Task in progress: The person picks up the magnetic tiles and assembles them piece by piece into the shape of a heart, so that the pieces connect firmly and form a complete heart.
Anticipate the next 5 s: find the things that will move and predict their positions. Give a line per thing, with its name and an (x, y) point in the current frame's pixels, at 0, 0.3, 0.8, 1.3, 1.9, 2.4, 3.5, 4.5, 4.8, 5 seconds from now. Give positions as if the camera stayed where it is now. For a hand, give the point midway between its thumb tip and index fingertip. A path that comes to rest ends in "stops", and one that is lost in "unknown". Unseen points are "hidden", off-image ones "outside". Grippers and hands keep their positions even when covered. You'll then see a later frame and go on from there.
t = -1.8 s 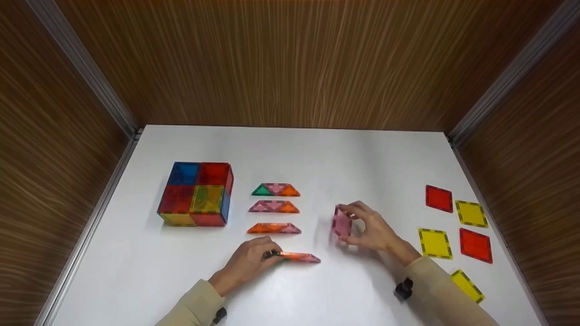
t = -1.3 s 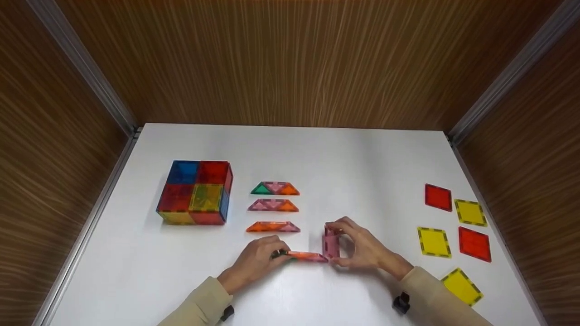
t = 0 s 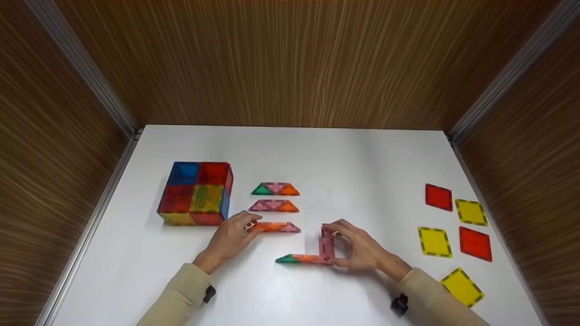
orange and pink tile trapezoid: (274, 227) (276, 226) (293, 229) stops
yellow square tile: (462, 287) (462, 287) (462, 287) (462, 287) (462, 287) (462, 287) (444, 264) (365, 225) (329, 231) (314, 236)
left hand: (267, 223) (272, 226) (288, 226) stops
right hand: (329, 242) (328, 242) (323, 240) (322, 241) (381, 240) (437, 265) (438, 255) (362, 225) (327, 232) (311, 237)

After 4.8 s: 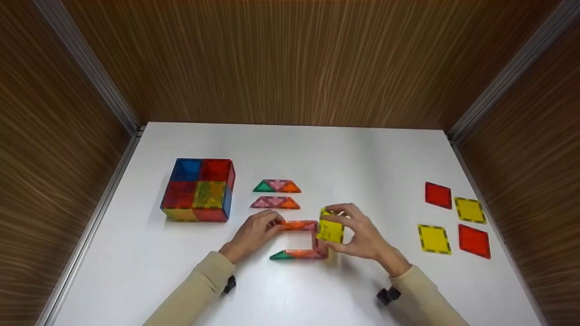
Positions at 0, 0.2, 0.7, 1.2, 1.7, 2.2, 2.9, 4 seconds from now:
orange and pink tile trapezoid: (299, 225) (296, 225) (284, 226) (286, 227) (298, 226) stops
yellow square tile: (331, 227) (316, 232) (300, 234) stops
yellow square tile: (434, 239) (434, 239) (434, 239) (434, 239) (434, 239) (434, 239) (434, 239) (410, 237)
right hand: (328, 229) (312, 233) (295, 239) (301, 242) (365, 228) (418, 231) (430, 236) (413, 238)

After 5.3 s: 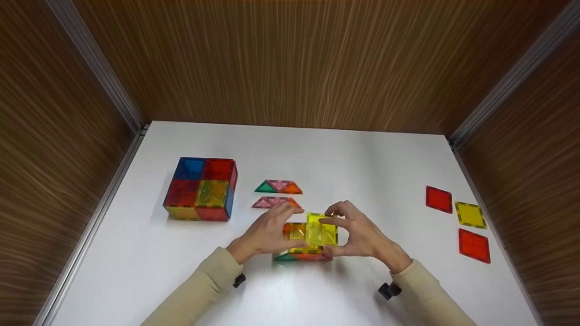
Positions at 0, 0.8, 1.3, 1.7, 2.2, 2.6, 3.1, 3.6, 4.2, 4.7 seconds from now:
pink square tile: (327, 242) (327, 242) (327, 242) (327, 242) (325, 240) (326, 240) (328, 244) (323, 250) (304, 253) (274, 247)
orange and pink tile trapezoid: (298, 227) hidden hidden hidden hidden hidden (304, 228) (299, 231) (280, 238) (251, 241)
yellow square tile: (301, 239) (301, 239) (301, 239) (301, 239) (301, 239) (306, 235) (306, 243) (302, 249) (281, 261) (250, 258)
yellow square tile: (322, 230) (314, 233) (305, 235) (279, 237) (280, 238) (281, 238) (281, 242) (276, 247) (257, 250) (227, 246)
left hand: (311, 225) (314, 232) (314, 233) (289, 236) (288, 238) (289, 238) (289, 240) (286, 237) (269, 237) (238, 240)
right hand: (327, 233) (328, 233) (323, 234) (324, 238) (324, 238) (325, 238) (331, 231) (323, 240) (303, 242) (274, 241)

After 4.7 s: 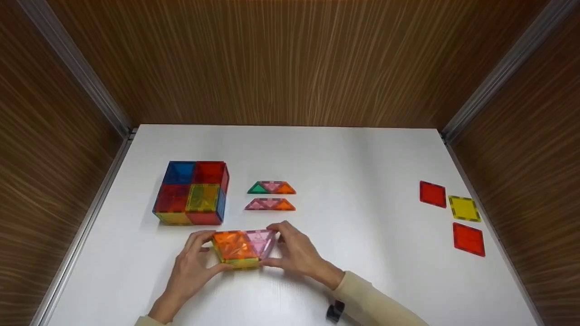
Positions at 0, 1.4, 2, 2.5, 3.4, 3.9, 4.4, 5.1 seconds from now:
pink square tile: (268, 249) (213, 233) stops
orange and pink tile trapezoid: (244, 244) (188, 224) stops
yellow square tile: (243, 263) (185, 244) stops
yellow square tile: (219, 251) (161, 232) hidden hidden hidden hidden hidden hidden
red square tile: (469, 239) (469, 239) (469, 239) (469, 239) (469, 239) (465, 236) (464, 235) (429, 227)
left hand: (231, 244) (172, 226) (199, 219) (250, 207) (263, 198) (265, 201) (266, 204) (272, 209)
right hand: (267, 243) (218, 226) (249, 235) (330, 228) (444, 219) (470, 225) (467, 227) (428, 213)

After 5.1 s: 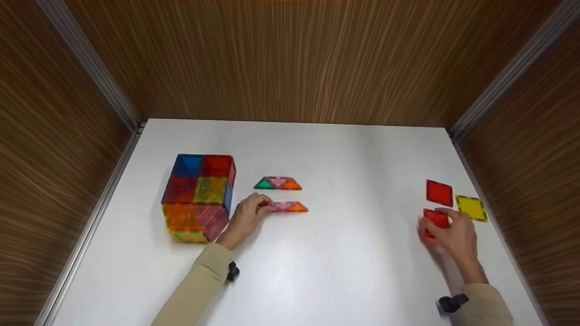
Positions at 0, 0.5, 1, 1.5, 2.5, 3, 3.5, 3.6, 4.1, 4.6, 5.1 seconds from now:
mostly pink tile trapezoid with orange end: (284, 206) (291, 213) (303, 217) (311, 220) stops
green, pink and orange tile trapezoid: (277, 183) (277, 183) (277, 183) (277, 183) (277, 183) (277, 183) (280, 184) (282, 186) (300, 194) (312, 197) (313, 197)
red square tile: (436, 225) (395, 215) (367, 208) (343, 207) (334, 210) stops
left hand: (278, 204) (286, 211) (298, 214) (307, 218) (299, 205) (276, 174) (280, 178) (282, 180) (300, 188) (311, 192) (304, 192)
right hand: (435, 212) (395, 204) (367, 196) (344, 195) (334, 197) stops

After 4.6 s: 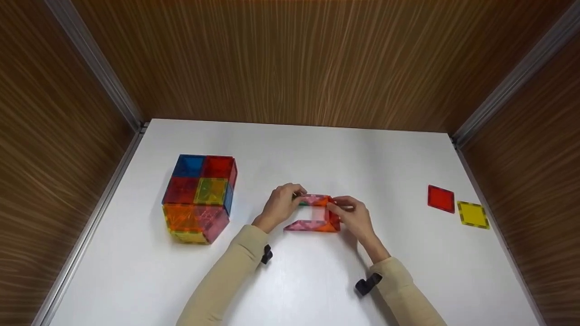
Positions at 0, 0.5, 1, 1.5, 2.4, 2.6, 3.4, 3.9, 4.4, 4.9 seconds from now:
green, pink and orange tile trapezoid: (313, 200) (314, 200) (314, 200) (314, 200) (313, 200) (313, 200) (313, 201) (312, 201) (299, 201) (299, 201)
red square tile: (441, 199) (441, 199) (441, 199) (440, 198) (426, 198) (415, 198) (377, 196) (336, 202) (314, 209) (315, 209)
right hand: (334, 200) (337, 200) (401, 191) (437, 195) (425, 195) (417, 197) (380, 195) (337, 203) (314, 209) (317, 209)

